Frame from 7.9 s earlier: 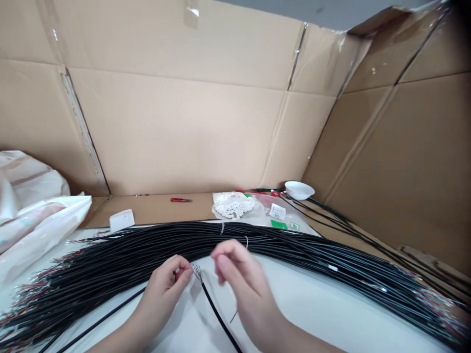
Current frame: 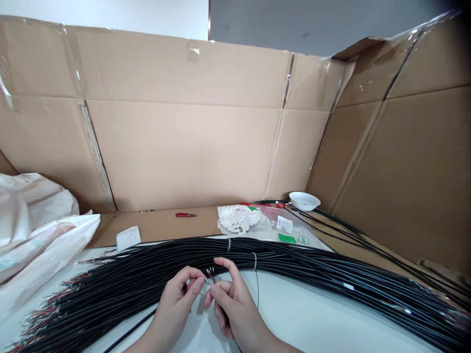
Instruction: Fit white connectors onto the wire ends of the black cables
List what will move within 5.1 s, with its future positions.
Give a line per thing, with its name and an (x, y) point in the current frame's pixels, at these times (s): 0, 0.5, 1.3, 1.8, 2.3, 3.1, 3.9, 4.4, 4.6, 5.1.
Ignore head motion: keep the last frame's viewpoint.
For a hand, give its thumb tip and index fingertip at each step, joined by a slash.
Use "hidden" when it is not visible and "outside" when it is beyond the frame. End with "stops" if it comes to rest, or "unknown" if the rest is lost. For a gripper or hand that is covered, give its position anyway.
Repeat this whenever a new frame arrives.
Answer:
black cable with exposed wire ends: (227, 320) (221, 315) (220, 318) (221, 319) (224, 316) (221, 307) (228, 297) stops
left hand: (206, 276)/(206, 284) (205, 279)/(205, 284) (205, 280)/(205, 282) (205, 281)/(206, 289) (204, 283)/(205, 292) (199, 276)/(200, 276) (203, 283)/(205, 279) (202, 283)/(205, 277) (203, 285)/(203, 277) (204, 284)/(202, 274)
right hand: (210, 279)/(213, 266) (213, 285)/(213, 281) (210, 294)/(206, 287) (209, 294)/(204, 284) (210, 289)/(204, 289) (207, 300)/(206, 310) (217, 285)/(212, 293) stops

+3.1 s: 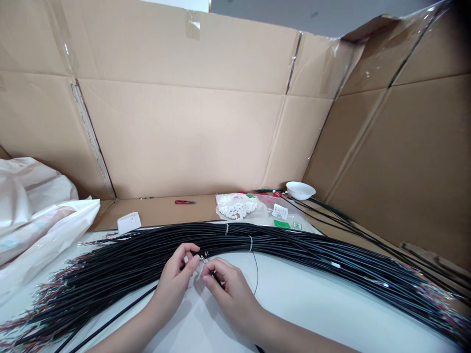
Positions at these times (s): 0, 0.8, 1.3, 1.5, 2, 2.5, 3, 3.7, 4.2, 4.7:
black cable with exposed wire ends: (219, 281) (226, 273) (227, 273) (228, 273) (227, 274) (226, 274) (225, 279) stops
left hand: (198, 255)/(200, 256) (203, 261)/(204, 258) (202, 261)/(205, 257) (203, 263)/(202, 257) (203, 261)/(201, 254) (202, 263)/(199, 254) (203, 265)/(198, 256) (204, 266)/(199, 259) (209, 265)/(214, 269) (208, 265)/(211, 271)
right hand: (207, 275)/(205, 283) (215, 263)/(210, 270) (218, 263)/(211, 269) (217, 263)/(211, 269) (217, 264)/(210, 269) (216, 265)/(210, 270) (215, 268)/(208, 272) stops

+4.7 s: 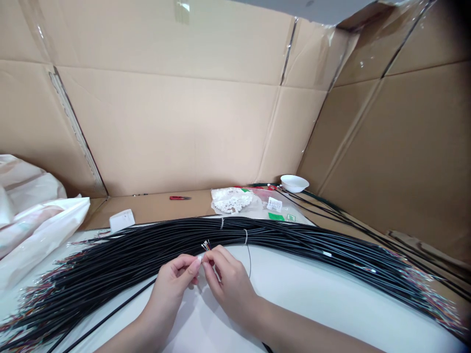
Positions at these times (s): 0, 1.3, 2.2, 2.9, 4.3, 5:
black cable with exposed wire ends: (218, 275) (218, 278) (218, 276) (220, 272) (241, 339) (250, 344)
small white connector: (200, 258) (195, 267) (199, 263) (200, 258) (197, 262) (201, 262)
left hand: (202, 260)/(206, 266) (192, 254)/(197, 252) (197, 260)/(198, 265) (197, 259)/(201, 263) (197, 261)/(201, 276) (201, 261)/(202, 281)

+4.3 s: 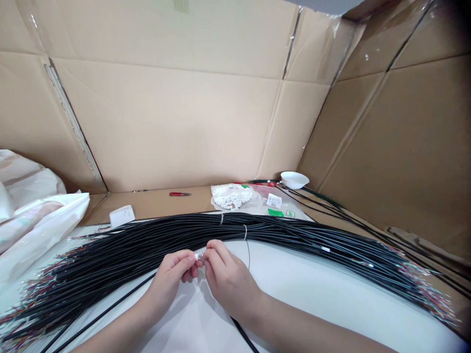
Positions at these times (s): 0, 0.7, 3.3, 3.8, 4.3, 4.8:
black cable with exposed wire ends: (240, 329) (248, 334) (216, 283) (214, 281) (218, 288) (225, 293)
small white connector: (197, 256) (201, 256) (195, 252) (192, 250) (192, 247) (198, 255)
left hand: (197, 255)/(201, 269) (200, 255)/(201, 274) (199, 250)/(201, 263) (193, 248)/(201, 258) (192, 247)/(199, 257) (200, 253)/(206, 267)

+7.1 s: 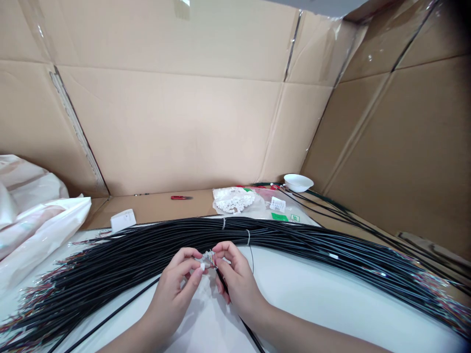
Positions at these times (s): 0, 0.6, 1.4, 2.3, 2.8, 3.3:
left hand: (202, 266)/(209, 279) (203, 268)/(209, 279) (203, 266)/(209, 278) (198, 257)/(203, 265) (197, 259)/(203, 263) (196, 261)/(204, 261)
right hand: (215, 254)/(215, 254) (216, 253)/(215, 255) (215, 253)/(214, 256) (211, 259)/(209, 264) (212, 261)/(204, 264) (214, 260)/(205, 263)

